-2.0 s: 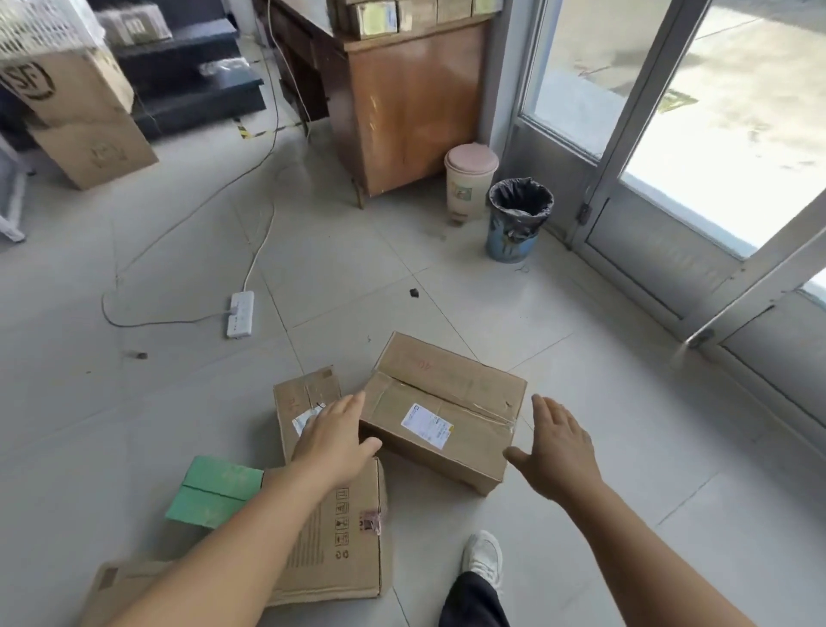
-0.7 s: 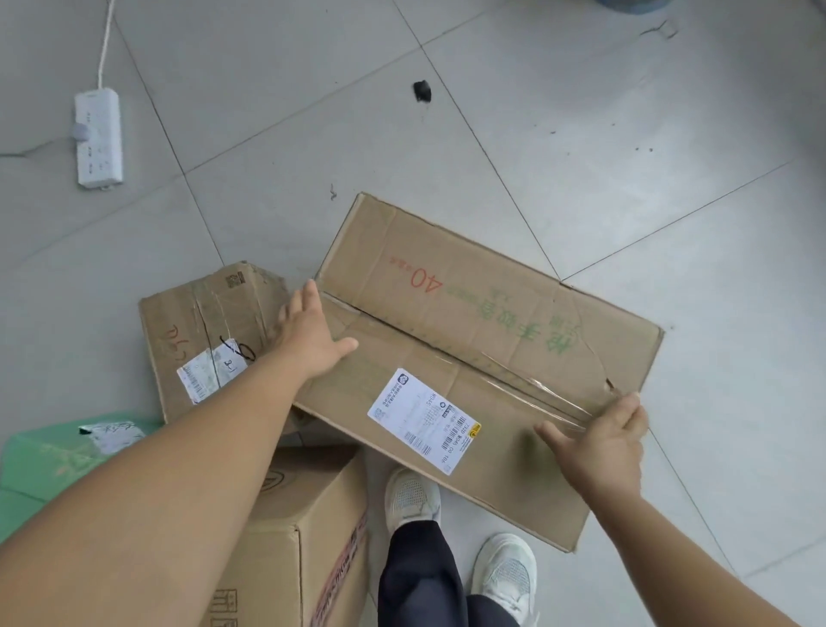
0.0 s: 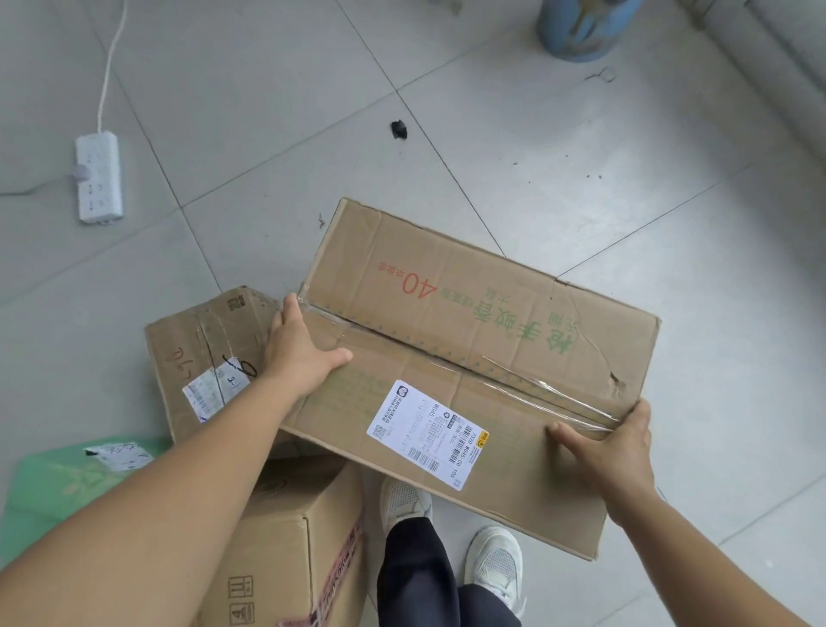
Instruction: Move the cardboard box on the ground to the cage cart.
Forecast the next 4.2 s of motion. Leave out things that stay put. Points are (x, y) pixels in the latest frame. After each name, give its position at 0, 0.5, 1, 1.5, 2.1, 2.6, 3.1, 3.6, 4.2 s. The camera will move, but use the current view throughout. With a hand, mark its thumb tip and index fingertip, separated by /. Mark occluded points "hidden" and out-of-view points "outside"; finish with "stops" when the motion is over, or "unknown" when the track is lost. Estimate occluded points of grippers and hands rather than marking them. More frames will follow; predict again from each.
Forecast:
long cardboard box with red 40: (465, 372) (613, 401) hidden hidden hidden hidden hidden hidden hidden
left hand: (350, 349)/(285, 288) (304, 363)/(100, 212) unknown
right hand: (550, 427)/(617, 401) outside unknown

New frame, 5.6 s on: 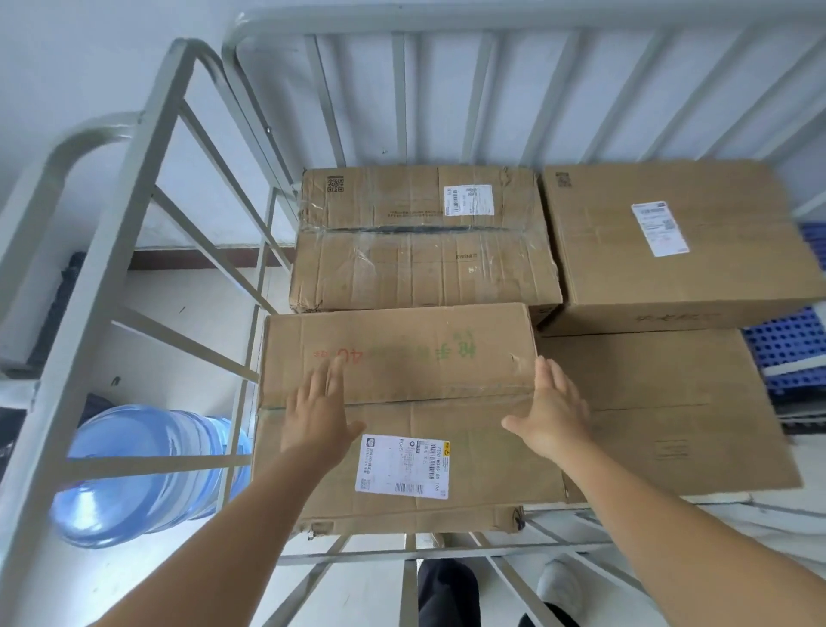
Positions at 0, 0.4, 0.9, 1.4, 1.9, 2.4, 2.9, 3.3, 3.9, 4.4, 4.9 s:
left hand: (363, 412)/(332, 348) (540, 406)/(536, 319) outside outside outside outside outside outside outside outside outside
right hand: (502, 411)/(545, 351) (636, 434)/(702, 358) outside unknown

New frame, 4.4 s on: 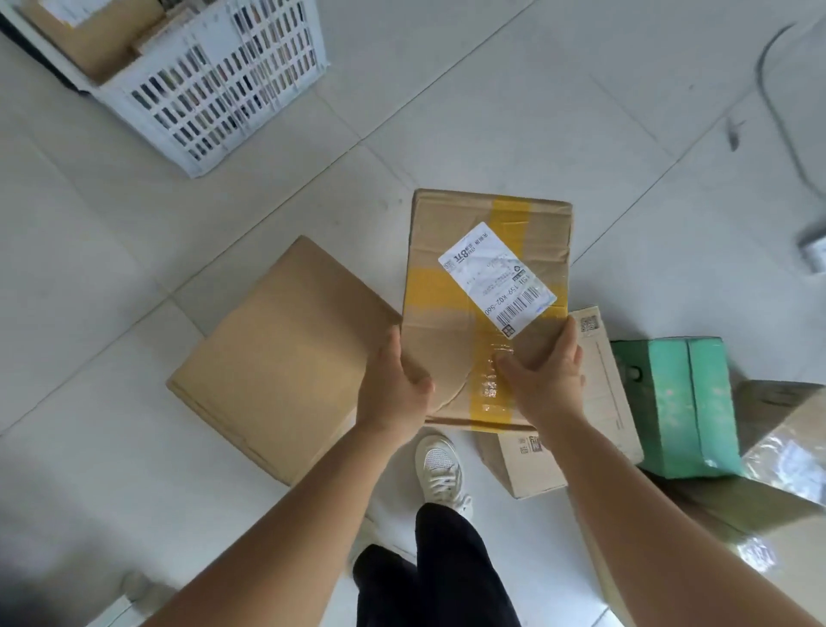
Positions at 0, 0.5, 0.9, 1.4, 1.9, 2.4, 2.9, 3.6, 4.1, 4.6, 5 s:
cardboard box with yellow tape: (487, 308) (530, 348) (546, 345) stops
plain flat cardboard box: (284, 356) (284, 356) (284, 356) (289, 357) (293, 358) (194, 365) outside hidden hidden hidden hidden
left hand: (423, 376)/(398, 327) (492, 409)/(470, 352) (365, 385)/(323, 355) (269, 423)/(207, 430) (272, 429)/(230, 426) (138, 472)/(55, 475) unknown
right hand: (499, 355)/(567, 313) (547, 386)/(626, 353) (424, 365)/(461, 305) (346, 357)/(369, 291) (350, 350)/(372, 285) (287, 358)/(323, 261) outside unknown

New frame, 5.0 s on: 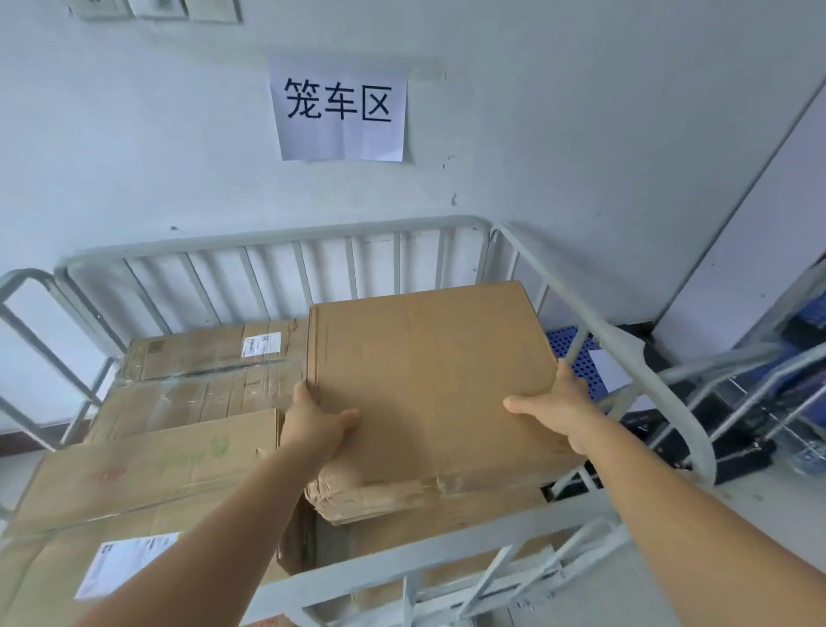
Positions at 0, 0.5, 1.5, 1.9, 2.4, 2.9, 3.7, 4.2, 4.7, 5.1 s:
plain flat cardboard box: (432, 394) (463, 429) (459, 442) (458, 435) stops
left hand: (358, 412)/(315, 387) (404, 445)/(367, 428) (415, 470)/(385, 445) (438, 435)/(417, 405) (527, 443)/(527, 384) outside unknown
right hand: (501, 399)/(563, 355) (511, 433)/(547, 400) (511, 458)/(537, 424) (499, 433)/(525, 403) (589, 464)/(645, 428) outside unknown

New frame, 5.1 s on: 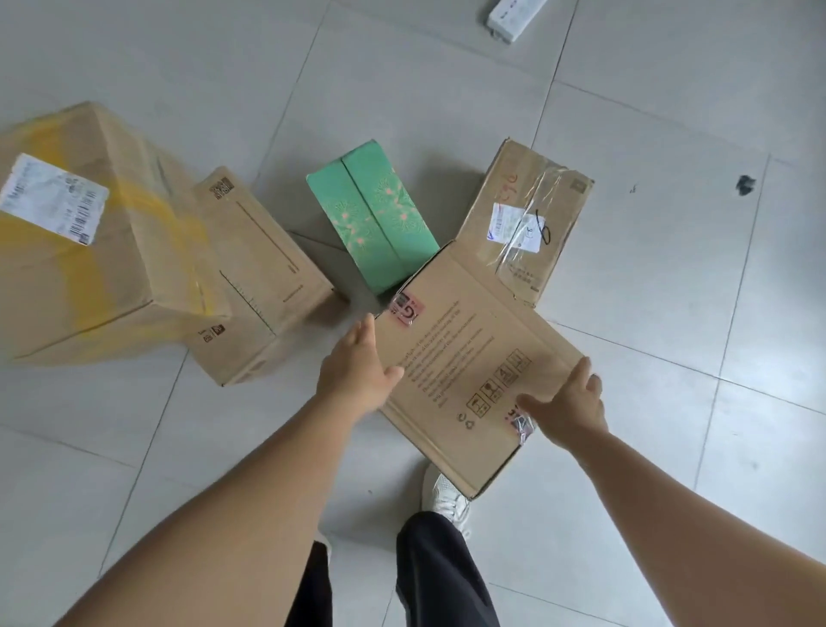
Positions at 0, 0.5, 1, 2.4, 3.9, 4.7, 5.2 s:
printed cardboard box with pink tape: (467, 365) (477, 384) (541, 439) hidden hidden hidden hidden
left hand: (401, 362)/(366, 307) (416, 359)/(390, 305) (403, 445)/(329, 358) unknown
right hand: (516, 398)/(586, 357) (512, 421)/(539, 419) (628, 458)/(672, 413) unknown

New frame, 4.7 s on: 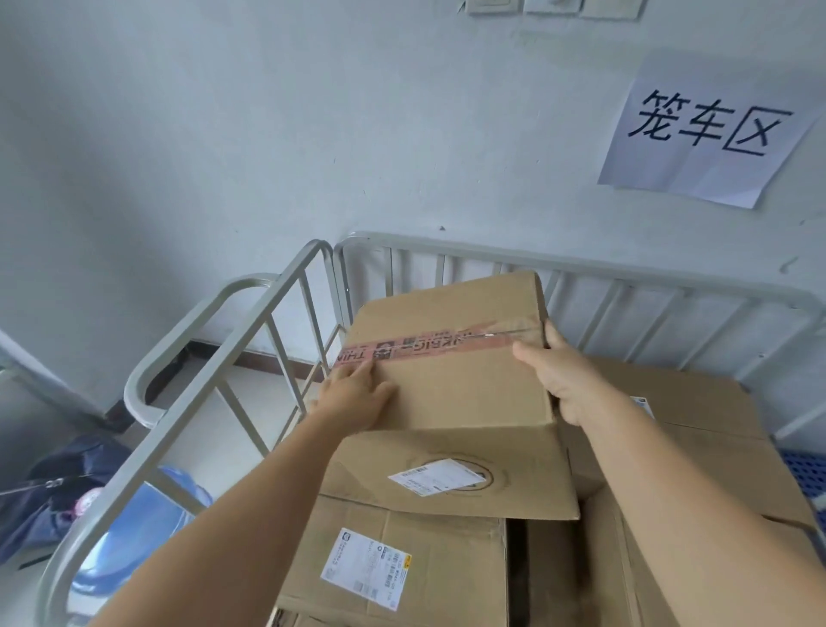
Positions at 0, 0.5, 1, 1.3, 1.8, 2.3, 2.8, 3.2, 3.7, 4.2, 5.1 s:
printed cardboard box with pink tape: (449, 388) (442, 362) (405, 323) (399, 332) (400, 326) (388, 334) (388, 334) (388, 334) hidden hidden hidden
left hand: (393, 381)/(369, 356) (372, 347)/(352, 340) (347, 303)/(333, 296) (347, 308)/(331, 298) (366, 320)/(348, 294) (445, 383)/(444, 338) (604, 590)/(632, 517) outside unknown
right hand: (507, 342)/(541, 317) (515, 330)/(532, 312) (464, 298)/(483, 286) (459, 308)/(476, 298) (454, 323)/(482, 308) (490, 393)/(520, 352) outside/(757, 619) outside unknown

